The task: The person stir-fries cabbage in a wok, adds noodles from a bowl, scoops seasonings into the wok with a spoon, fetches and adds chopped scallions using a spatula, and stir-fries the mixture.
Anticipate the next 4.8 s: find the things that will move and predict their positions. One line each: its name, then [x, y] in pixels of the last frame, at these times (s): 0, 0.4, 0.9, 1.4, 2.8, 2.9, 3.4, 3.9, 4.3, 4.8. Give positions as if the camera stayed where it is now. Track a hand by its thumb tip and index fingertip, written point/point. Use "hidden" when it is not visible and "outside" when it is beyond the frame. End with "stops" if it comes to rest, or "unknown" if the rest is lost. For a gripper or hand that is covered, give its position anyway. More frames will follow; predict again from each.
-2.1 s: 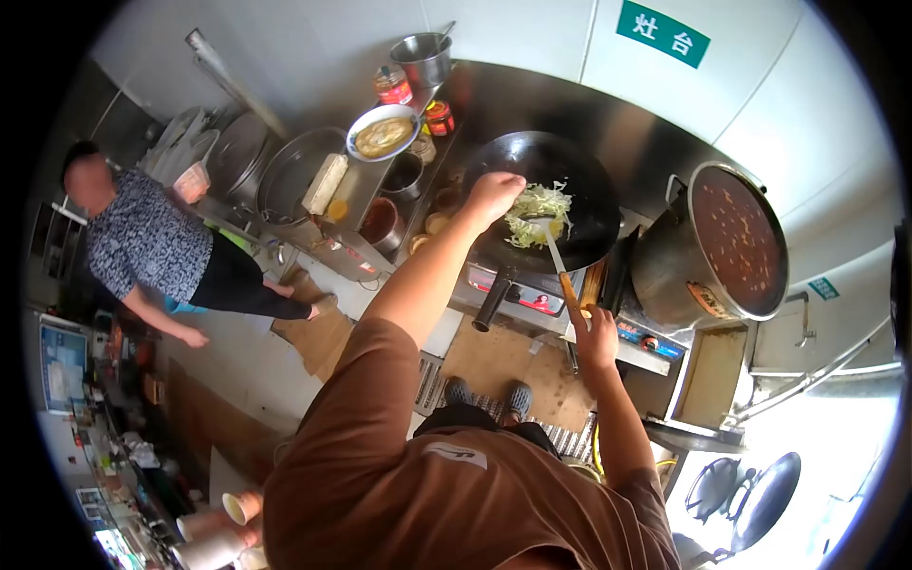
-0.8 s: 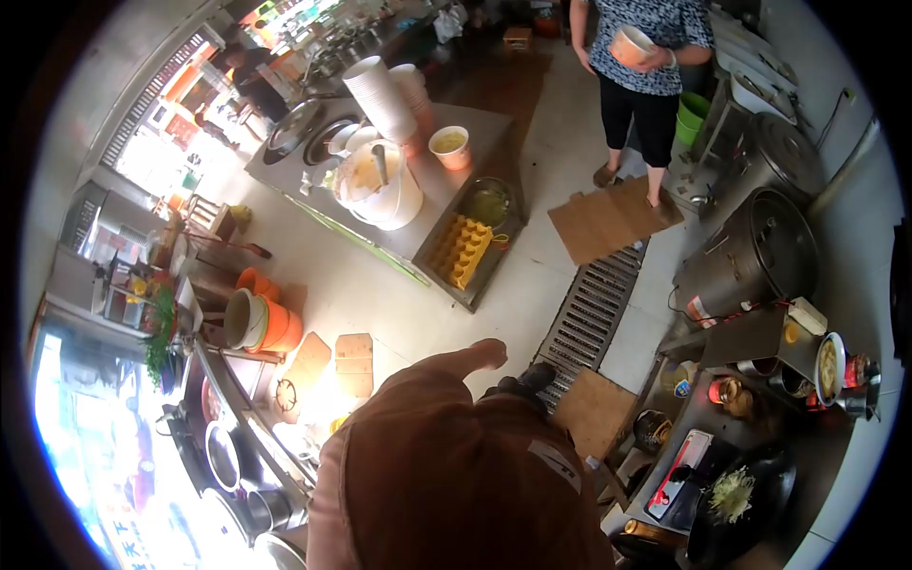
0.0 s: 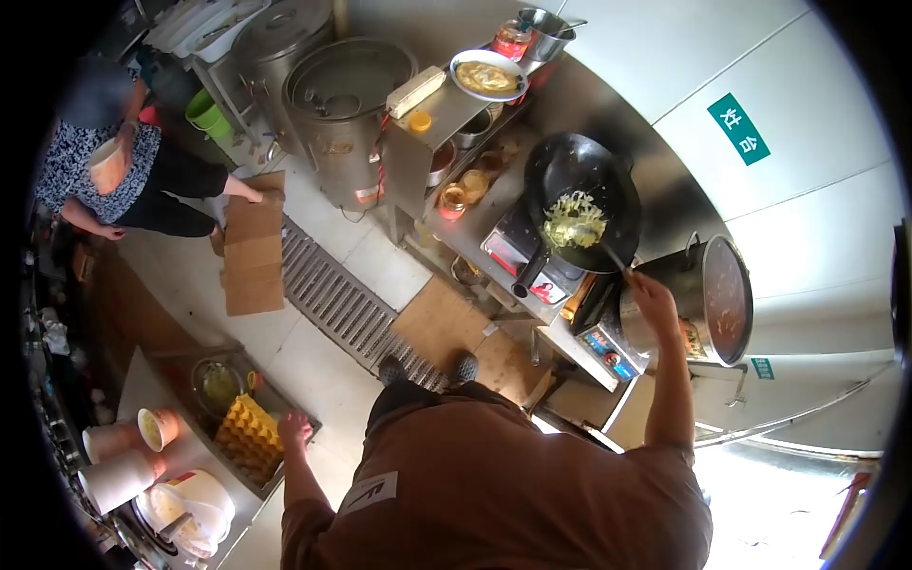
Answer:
metal spatula with wooden handle: [608, 252] [618, 232] [608, 256] [609, 256] [621, 259] [617, 234] [604, 241] [615, 227] [610, 243] [601, 229]
shredded cabbage: [574, 221] [600, 204] [597, 223] [587, 225] [581, 220] [578, 211] [570, 214] [575, 198] [574, 206] [578, 212]
left hand: [294, 411]/[298, 415] [347, 411]/[349, 414] [355, 434]/[357, 437] [355, 415]/[356, 416] [348, 416]/[351, 418] [354, 413]/[355, 415] [356, 437]/[357, 441] [353, 405]/[355, 406] [356, 430]/[358, 432] [347, 403]/[350, 404]
right hand: [630, 287]/[628, 275] [622, 254]/[623, 245] [627, 280]/[627, 269] [621, 286]/[621, 270] [650, 281]/[646, 269] [637, 264]/[637, 253] [616, 274]/[616, 260] [627, 253]/[623, 246] [620, 278]/[621, 260] [618, 255]/[617, 243]

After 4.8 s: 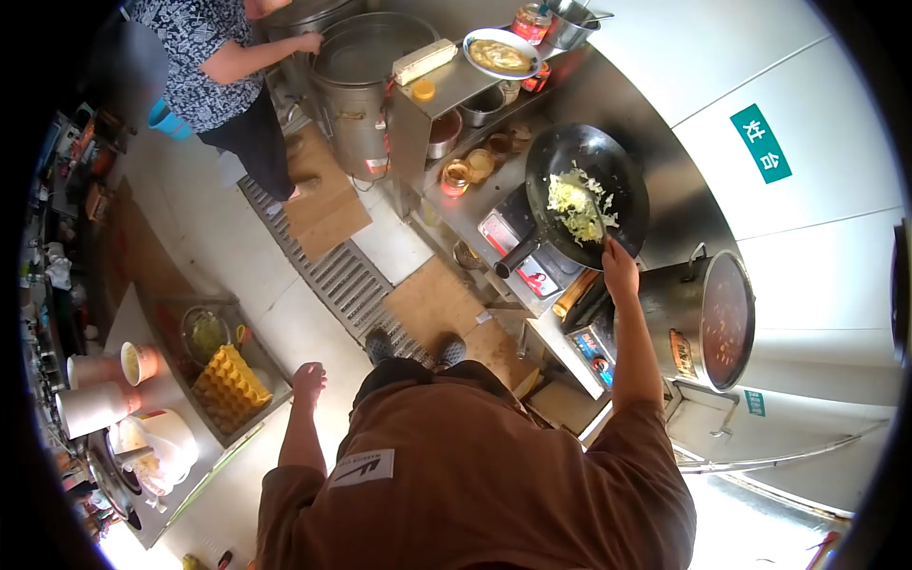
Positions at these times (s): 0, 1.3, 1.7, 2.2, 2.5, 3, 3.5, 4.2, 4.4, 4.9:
metal spatula with wooden handle: [600, 224] [619, 245] [629, 224] [611, 249] [605, 246] [594, 241] [581, 235] [631, 247] [627, 222] [631, 269]
shredded cabbage: [579, 204] [574, 207] [579, 193] [569, 202] [579, 201] [579, 201] [575, 194] [578, 199] [575, 195] [596, 210]
orange and white paper bowl: [140, 363] [140, 363] [140, 363] [140, 363] [140, 363] [140, 362] [150, 341] [414, 227] [452, 226] [443, 223]
yellow noodles: [131, 363] [131, 363] [131, 363] [131, 363] [131, 363] [132, 362] [147, 341] [414, 229] [449, 227] [442, 227]
left hand: [320, 367]/[322, 368] [333, 410]/[335, 416] [340, 386]/[342, 389] [311, 412]/[315, 415] [203, 395]/[206, 393] [140, 369]/[140, 360] [154, 358]/[157, 349] [389, 249]/[390, 223] [430, 243]/[432, 222] [417, 236]/[425, 225]
right hand: [613, 253]/[615, 241] [631, 286]/[634, 270] [634, 256]/[635, 245] [624, 275]/[619, 262] [616, 262]/[615, 248] [616, 299]/[620, 290] [580, 272]/[587, 266] [638, 285]/[643, 267] [623, 255]/[631, 242] [640, 315]/[645, 296]

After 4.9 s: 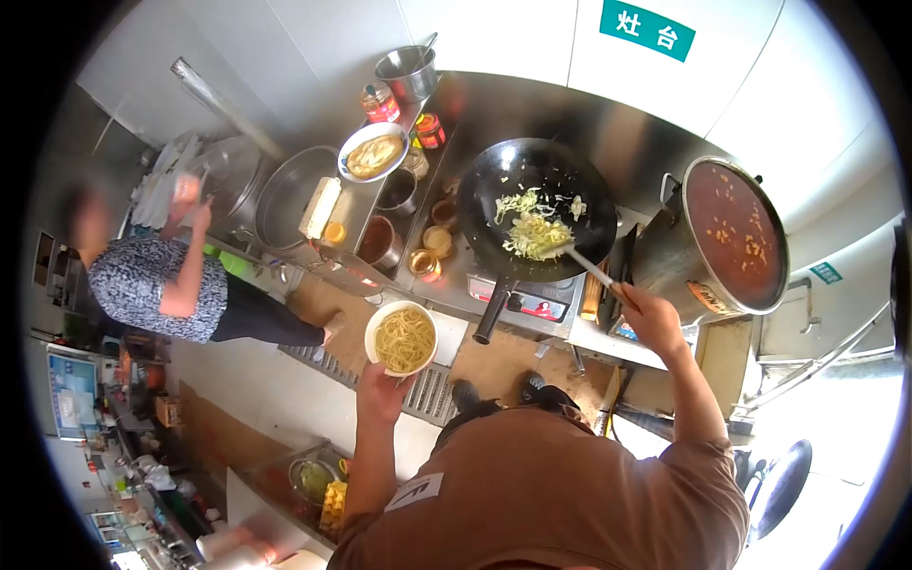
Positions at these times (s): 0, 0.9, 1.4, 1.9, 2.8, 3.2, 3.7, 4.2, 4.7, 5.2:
metal spatula with wooden handle: [591, 268] [555, 260] [562, 238] [625, 281] [588, 238] [584, 239] hidden hidden hidden [577, 251]
shredded cabbage: [536, 228] [506, 221] [539, 209] [579, 219] hidden hidden hidden hidden hidden hidden
orange and white paper bowl: [400, 339] [373, 312] [442, 236] [540, 173] [377, 343] outside outside outside outside outside
yellow noodles: [405, 339] [380, 313] [439, 237] [544, 222] [529, 231] [526, 233] [526, 233] [526, 233] [526, 233] [531, 225]
left hand: [382, 364]/[390, 346] [353, 334]/[359, 318] [418, 249]/[419, 243] [536, 200]/[549, 163] [388, 359]/[355, 344] outside outside outside outside [366, 528]/[367, 527]
right hand: [625, 307]/[622, 283] [579, 303]/[581, 284] [586, 280]/[586, 260] [638, 341]/[646, 319] [609, 266]/[614, 261] [582, 283]/[586, 267] [551, 297]/[553, 277] [571, 290]/[572, 269] [601, 284]/[597, 269] [588, 284]/[595, 279]

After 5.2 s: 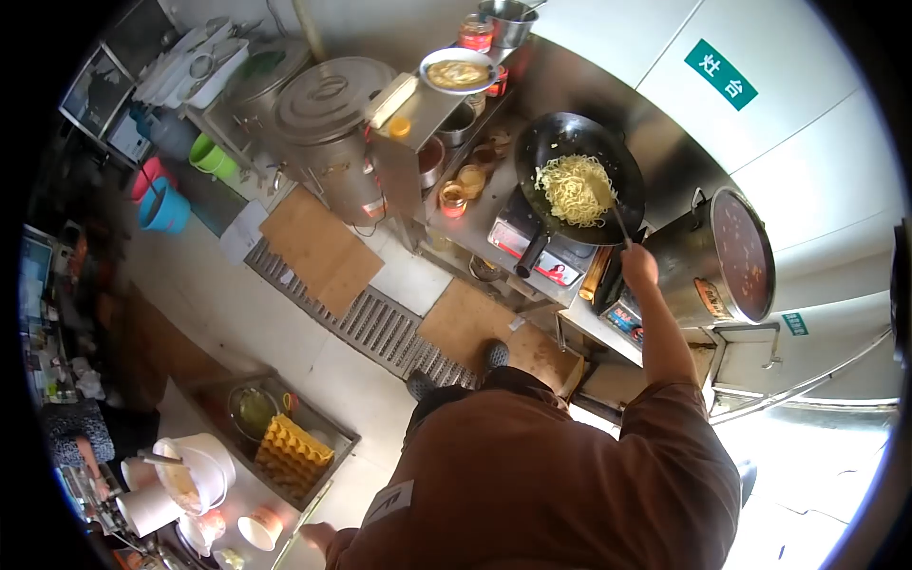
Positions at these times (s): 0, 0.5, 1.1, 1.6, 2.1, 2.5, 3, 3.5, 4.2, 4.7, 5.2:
metal spatula with wooden handle: [618, 221] [613, 206] [617, 203] [614, 220] [614, 203] [599, 183] [606, 162] [626, 160] [600, 196] [588, 176] [619, 196]
yellow noodles: [574, 190] [566, 189] [563, 187] [569, 180] [574, 183] [573, 179] [570, 183] [568, 191] [552, 174] [566, 168] [562, 154]
left hand: [317, 471]/[316, 471] [398, 420]/[397, 421] [371, 390]/[374, 393] [357, 376]/[359, 381] [358, 365]/[360, 367] [371, 394]/[369, 400] [382, 396]/[384, 396] [390, 405]/[393, 407] [389, 398]/[389, 400] [385, 392]/[385, 393] [381, 393]/[383, 394]
right hand: [621, 252]/[626, 250] [625, 238]/[626, 235] [624, 234]/[624, 234] [623, 253]/[624, 257] [621, 232]/[622, 233] [624, 212]/[627, 215] [641, 177]/[640, 179] [654, 165]/[657, 162] [635, 198]/[643, 205] [618, 191]/[627, 204] [644, 197]/[655, 201]

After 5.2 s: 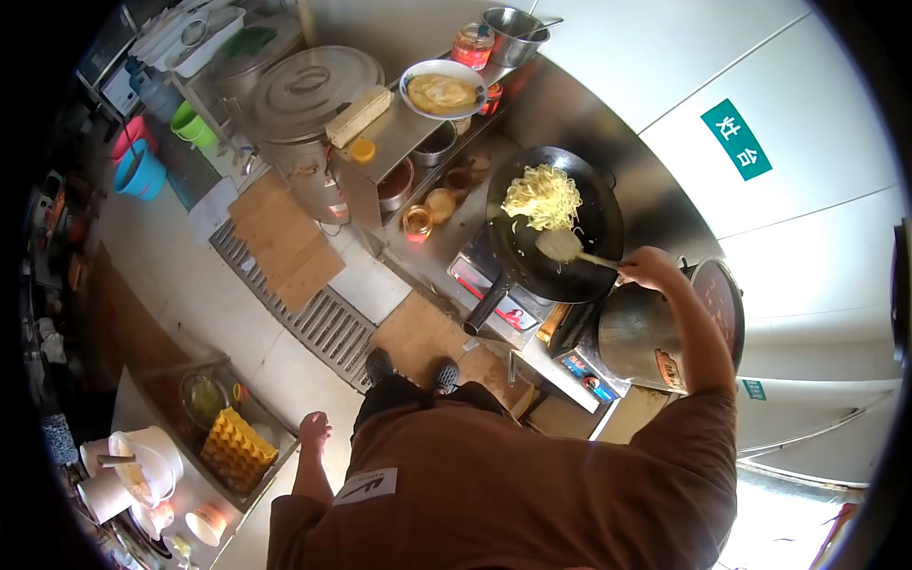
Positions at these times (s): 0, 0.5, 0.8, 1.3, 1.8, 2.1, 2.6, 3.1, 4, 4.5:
metal spatula with wooden handle: [594, 259] [624, 208] [597, 213] [605, 264] [580, 292] [584, 256] [575, 236] [582, 246] [596, 261] [597, 262]
yellow noodles: [543, 198] [530, 218] [531, 226] [525, 213] [542, 215] [537, 200] [531, 218] [535, 230] stops
right hand: [621, 266]/[632, 271] [645, 229]/[646, 223] [634, 234]/[637, 228] [629, 269]/[639, 277] [610, 287]/[617, 301] [612, 264]/[623, 271] [600, 273]/[599, 259] [605, 284]/[603, 270] [611, 299]/[611, 288] [603, 296]/[604, 282]

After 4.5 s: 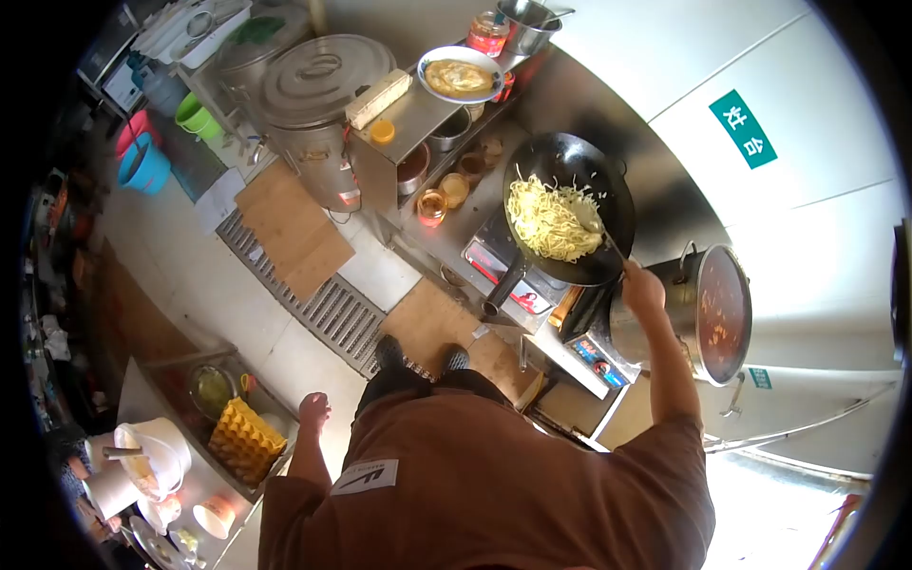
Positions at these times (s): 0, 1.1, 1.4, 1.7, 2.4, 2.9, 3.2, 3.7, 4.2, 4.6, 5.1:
metal spatula with wooden handle: [611, 244] [628, 261] [627, 280] [617, 304] [601, 284] [600, 287] [596, 284] [599, 280] [612, 304] [616, 327] [616, 328]
small seasoning spoon: hidden hidden hidden hidden hidden hidden hidden [468, 159] [545, 142] [575, 173] [577, 176]
left hand: [325, 396]/[327, 397] [449, 225]/[445, 232] [483, 158]/[478, 170] [485, 147]/[489, 158] [467, 166]/[462, 171] [473, 168]/[466, 172] [466, 164]/[463, 174] [449, 165]/[454, 170] [514, 147]/[519, 152] [544, 159]/[546, 165] [550, 164]/[551, 170]
right hand: [618, 277]/[619, 263] [623, 319]/[632, 302] [615, 346]/[627, 333] [594, 368]/[612, 357] [582, 350]/[598, 337] [582, 354]/[599, 341] [582, 351]/[596, 338] [585, 345]/[599, 332] [592, 363]/[605, 352] [591, 383]/[606, 371] [593, 384]/[608, 371]

